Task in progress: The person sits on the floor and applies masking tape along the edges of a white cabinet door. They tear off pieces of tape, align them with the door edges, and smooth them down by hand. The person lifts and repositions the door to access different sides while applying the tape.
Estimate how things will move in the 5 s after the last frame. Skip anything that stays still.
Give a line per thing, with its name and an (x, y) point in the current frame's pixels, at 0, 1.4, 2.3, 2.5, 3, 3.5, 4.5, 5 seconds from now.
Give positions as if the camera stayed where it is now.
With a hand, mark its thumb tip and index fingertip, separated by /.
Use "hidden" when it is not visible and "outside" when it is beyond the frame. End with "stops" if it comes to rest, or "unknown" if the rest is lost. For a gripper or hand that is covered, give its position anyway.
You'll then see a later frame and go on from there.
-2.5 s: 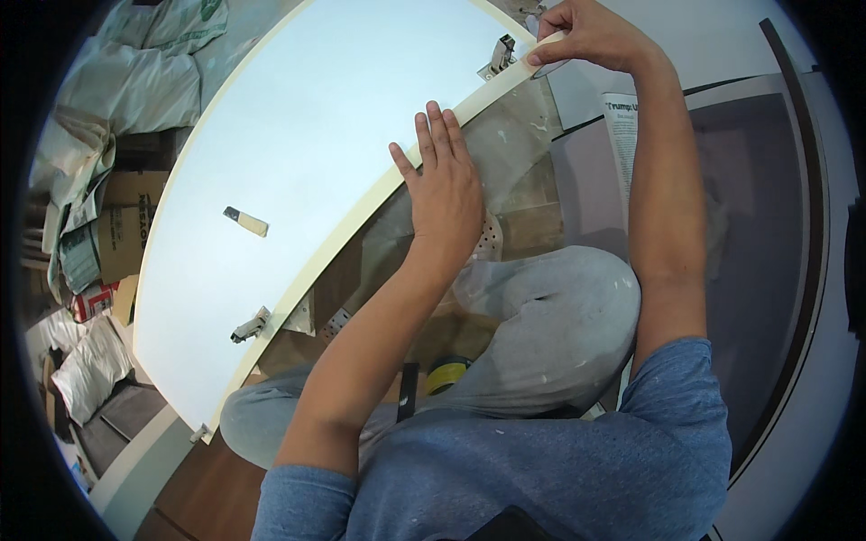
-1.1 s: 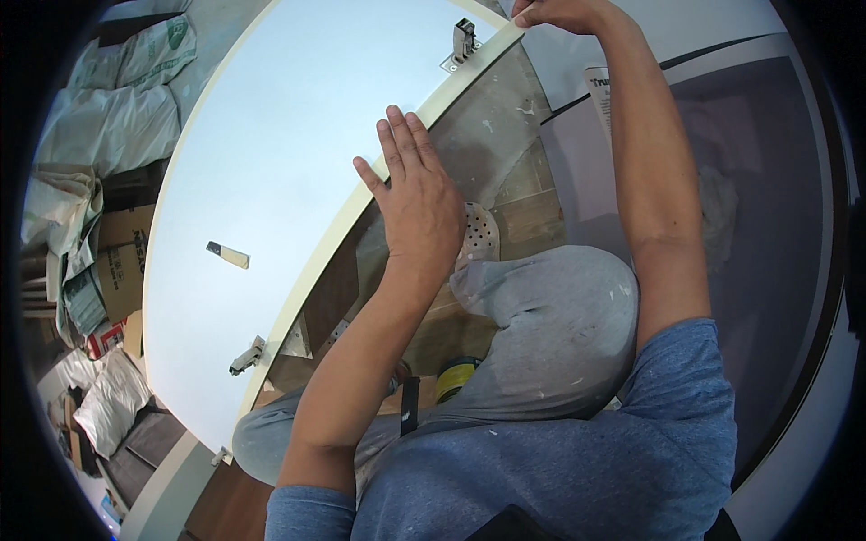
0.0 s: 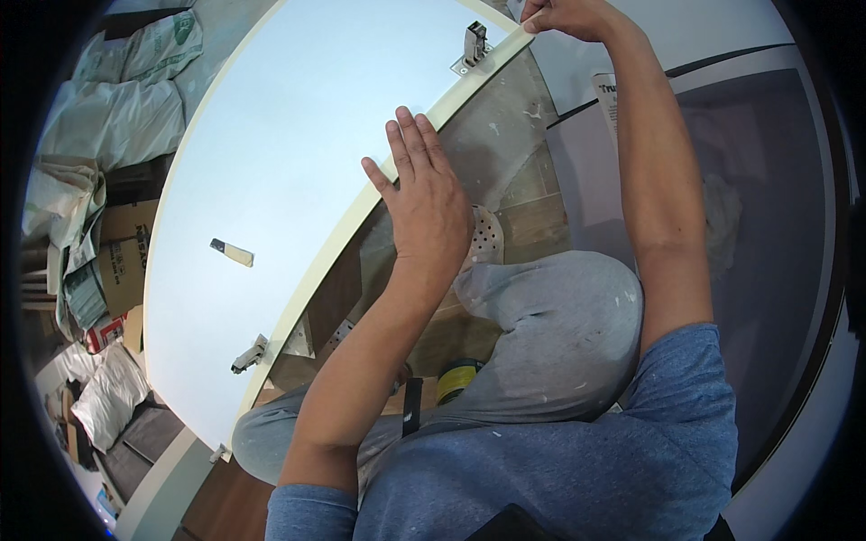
small blade with taped handle: (233, 252) (233, 252) (233, 252) (233, 252) (236, 233) (329, 143) (541, 50) (538, 45)
right hand: (532, 31)/(537, 21) (532, 35)/(526, 23) (511, 94)/(493, 52) (500, 117)/(471, 74) (398, 256)/(358, 248) (383, 192)/(369, 178) (543, 70)/(540, 56) (540, 66)/(540, 48)

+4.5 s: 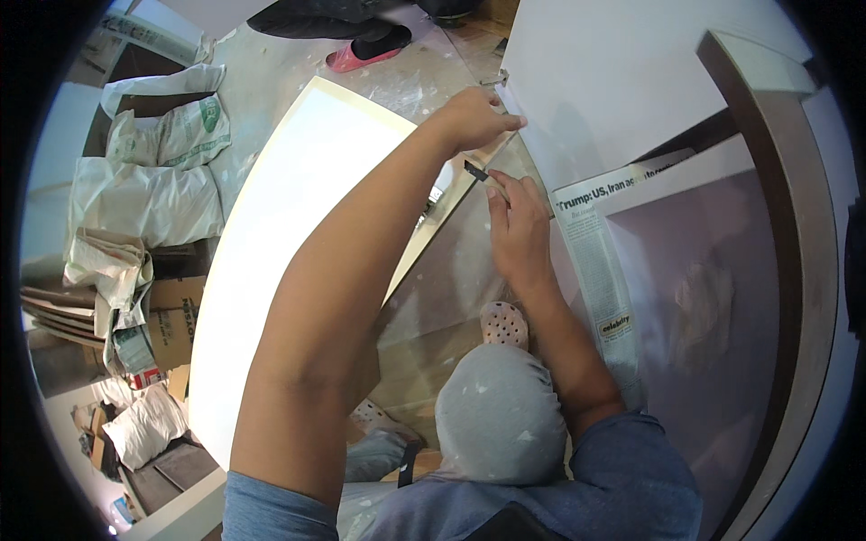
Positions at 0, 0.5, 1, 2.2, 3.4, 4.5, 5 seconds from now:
roll of masking tape: (509, 122) (496, 130) (493, 130) (472, 193) (304, 469) (702, 245) (676, 325)
small blade with taped handle: (484, 177) (479, 174) (484, 169) hidden (536, 177) hidden (596, 281)
left hand: (520, 126)/(493, 105) (512, 127)/(498, 109) (498, 108)/(499, 106) (484, 201)/(470, 182) (298, 493)/(289, 469) (270, 517)/(258, 485) (285, 492)/(271, 483)
right hand: (492, 194)/(493, 174) (488, 192)/(490, 167) (491, 187)/(493, 164) (488, 184)/(485, 172) (533, 182)/(533, 166) (712, 237)/(721, 217) (585, 271)/(592, 233)

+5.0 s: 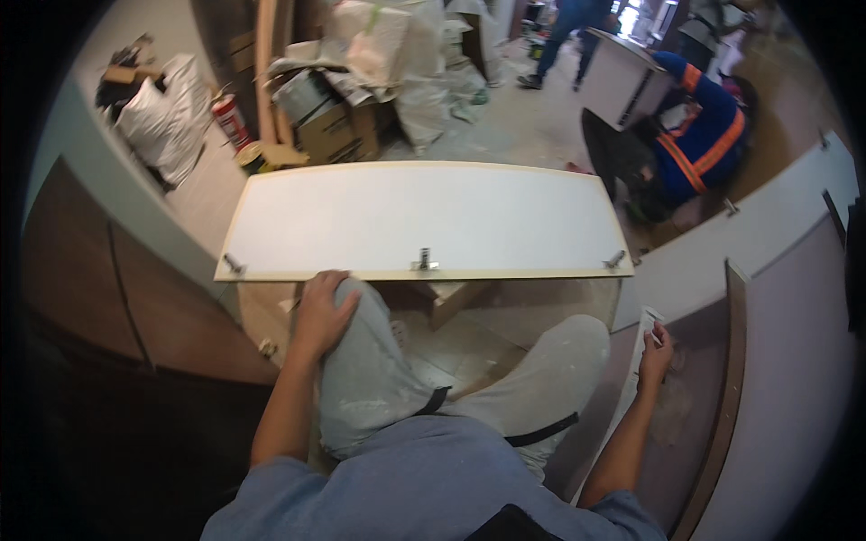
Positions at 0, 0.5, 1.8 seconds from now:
white cabinet door with hinges: (425, 219) (425, 219) (468, 221)
roll of masking tape: (674, 376) (663, 350) hidden
left hand: (354, 294)/(345, 276) (361, 254)/(348, 259) (385, 129)/(360, 142)
right hand: (648, 333)/(656, 324) (551, 270)/(544, 261) (573, 241)/(556, 229)

